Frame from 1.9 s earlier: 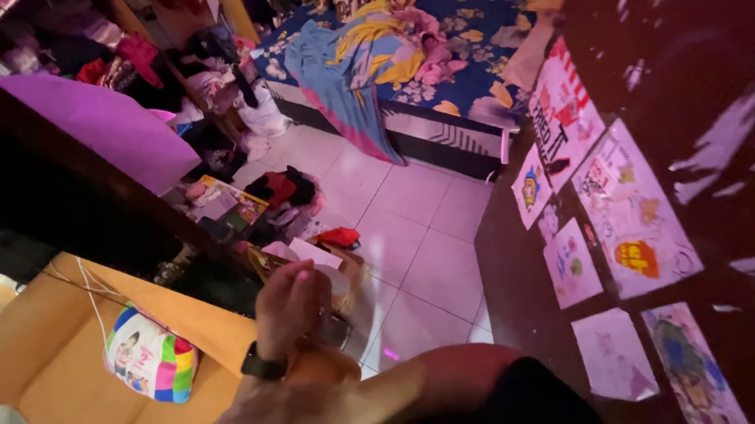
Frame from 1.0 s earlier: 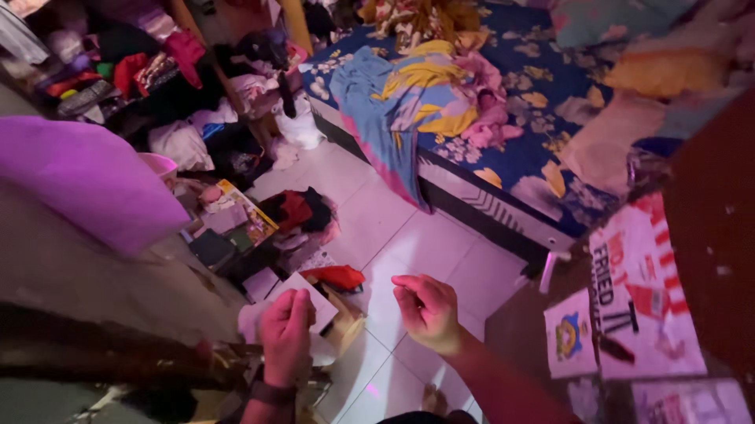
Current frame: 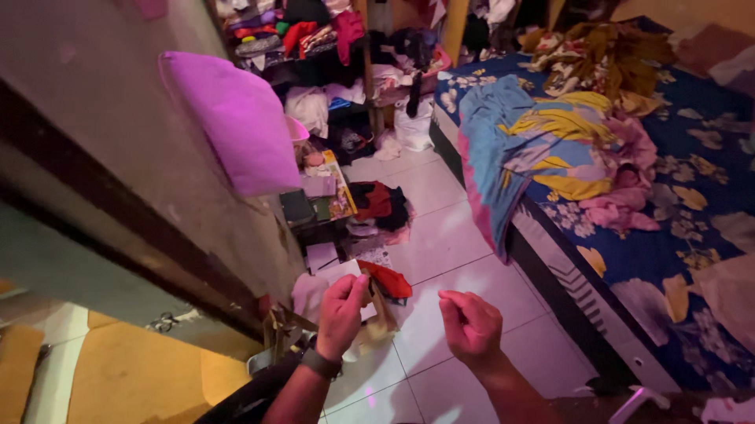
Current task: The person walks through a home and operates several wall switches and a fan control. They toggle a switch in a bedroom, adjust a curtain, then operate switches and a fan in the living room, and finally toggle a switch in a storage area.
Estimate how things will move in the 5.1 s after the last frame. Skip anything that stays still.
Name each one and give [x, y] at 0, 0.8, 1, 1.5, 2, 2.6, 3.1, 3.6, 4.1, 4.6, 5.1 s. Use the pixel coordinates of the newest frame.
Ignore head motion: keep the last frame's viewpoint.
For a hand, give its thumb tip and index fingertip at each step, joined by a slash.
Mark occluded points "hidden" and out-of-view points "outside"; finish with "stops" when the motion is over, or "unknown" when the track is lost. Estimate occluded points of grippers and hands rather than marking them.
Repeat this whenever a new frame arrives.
left hand: [363, 279]/[363, 300] [360, 271]/[360, 292] [356, 249]/[357, 269] [332, 217]/[333, 237] [286, 209]/[295, 225] [266, 162]/[272, 158] [255, 139]/[234, 120] [256, 127]/[233, 106] [266, 125]/[248, 103] [271, 111]/[253, 89] [263, 124]/[243, 103]
right hand: [444, 299]/[444, 293] [426, 276]/[427, 272] [420, 250]/[419, 246] [371, 213]/[372, 210] [316, 194]/[316, 191] [290, 118]/[286, 108] [174, 21]/outside [164, 22]/outside [162, 21]/outside [163, 10]/outside [177, 21]/outside

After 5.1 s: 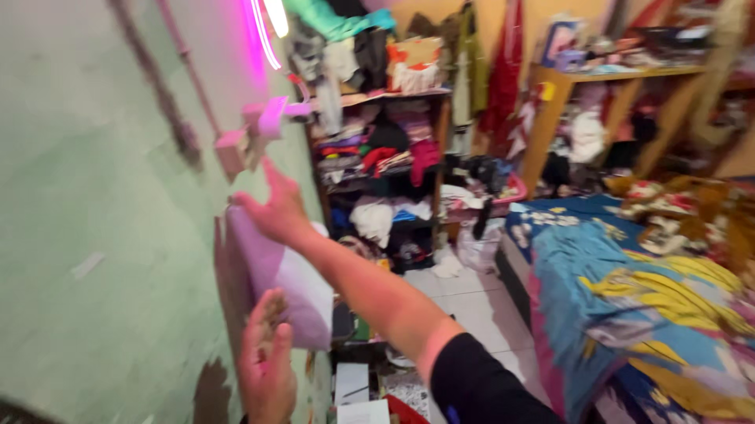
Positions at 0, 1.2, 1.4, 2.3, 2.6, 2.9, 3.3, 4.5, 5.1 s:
left hand: [287, 328]/[273, 297] outside outside unknown
right hand: [238, 197]/[265, 156] outside outside unknown

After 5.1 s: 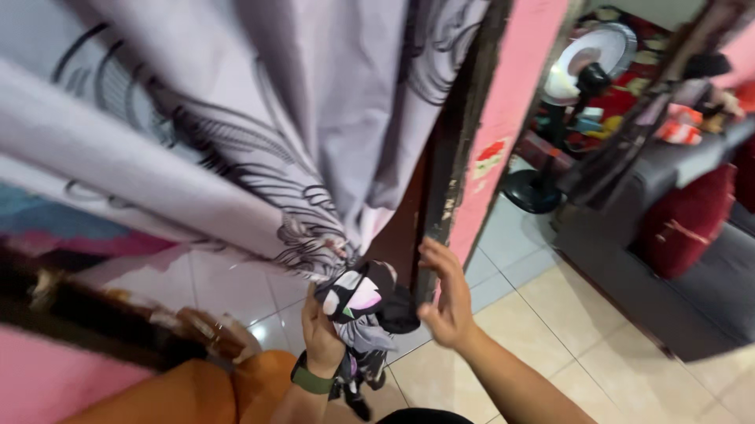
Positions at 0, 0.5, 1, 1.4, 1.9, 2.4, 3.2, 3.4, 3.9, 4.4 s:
grey and black floral curtain: [301, 177] [304, 192] [288, 205] [284, 195] [316, 175] [312, 178] [315, 178] [311, 172] [312, 158] [312, 158]
left hand: [322, 296]/[344, 276] [391, 368]/[331, 296] [335, 320]/[315, 304] [366, 316]/[344, 303] [356, 332]/[305, 309] [310, 277]/[301, 275] [248, 296]/[208, 315] [291, 312]/[269, 315] [409, 328]/[411, 322] [535, 301]/[533, 292]
right hand: [418, 310]/[424, 250] [378, 349]/[353, 294] [362, 335]/[355, 311] [366, 312]/[361, 296] [394, 308]/[389, 295] [404, 249]/[412, 257] [446, 249]/[455, 237] [437, 260]/[452, 238] [464, 298]/[497, 273] [588, 313]/[610, 297]

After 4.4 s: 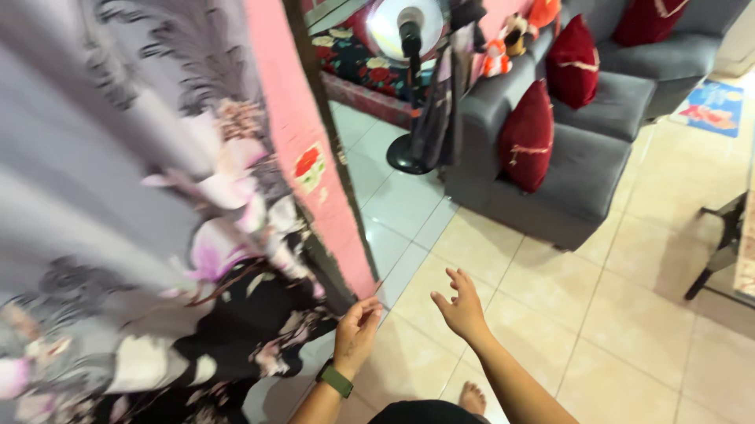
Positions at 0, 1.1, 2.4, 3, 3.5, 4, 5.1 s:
grey and black floral curtain: [446, 82] [446, 82] outside outside outside outside [379, 12]
left hand: [378, 312]/[377, 300] [483, 146]/[478, 141] [483, 15]/[468, 3] [486, 32]/[484, 33] [501, 19]/[482, 14] [494, 49]/[471, 35] [432, 118]/[432, 135]
right hand: [434, 295]/[449, 270] [571, 197]/[580, 188] [489, 15]/[482, 14] [492, 36]/[482, 29] [490, 50]/[482, 47] [485, 71]/[481, 76] [492, 54]/[491, 61]

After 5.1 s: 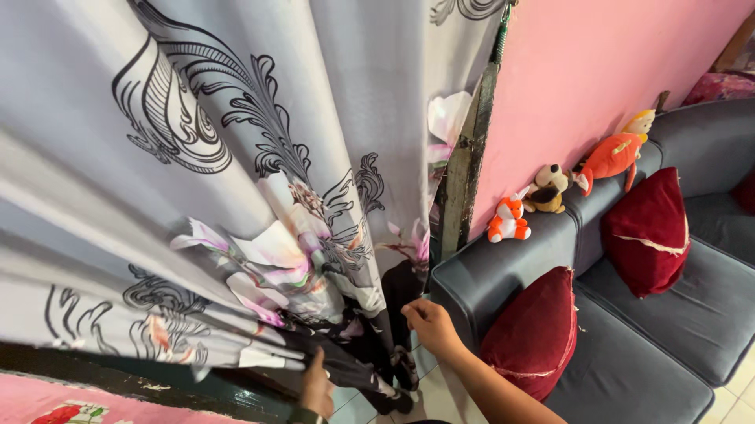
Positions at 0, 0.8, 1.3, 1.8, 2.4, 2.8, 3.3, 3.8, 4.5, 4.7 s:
grey and black floral curtain: [271, 194] [268, 205] [221, 284] [221, 284] [221, 284] [221, 284] [221, 284] [221, 284] hidden hidden
left hand: [320, 346]/[325, 361] [371, 349]/[379, 348] [333, 418]/[343, 402] outside outside outside unknown
right hand: [406, 308]/[406, 315] [402, 354]/[403, 354] outside/[336, 423] outside outside outside unknown

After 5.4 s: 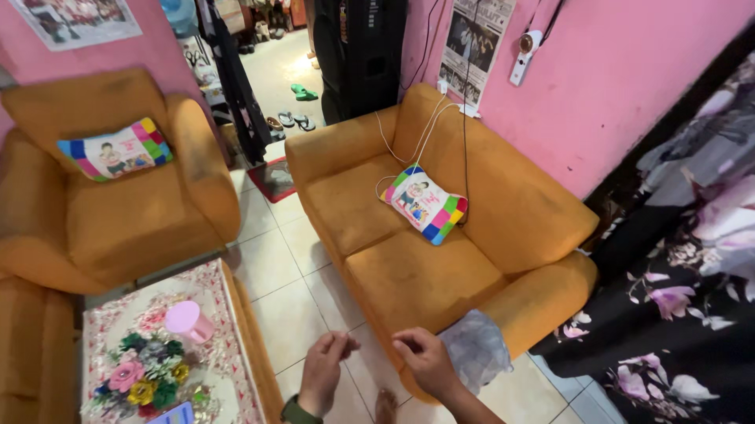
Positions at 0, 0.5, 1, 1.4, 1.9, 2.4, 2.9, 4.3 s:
left hand: [342, 335]/[353, 344] [338, 243]/[347, 251] [321, 167]/[328, 175] [323, 144]/[328, 151] [351, 107]/[359, 107] [390, 77]/[397, 77] outside [422, 5]/outside
right hand: [398, 345]/[398, 342] [371, 242]/[371, 241] [346, 179]/[347, 180] [331, 158]/[334, 159] [370, 126]/[375, 122] [411, 83]/[421, 78] outside outside

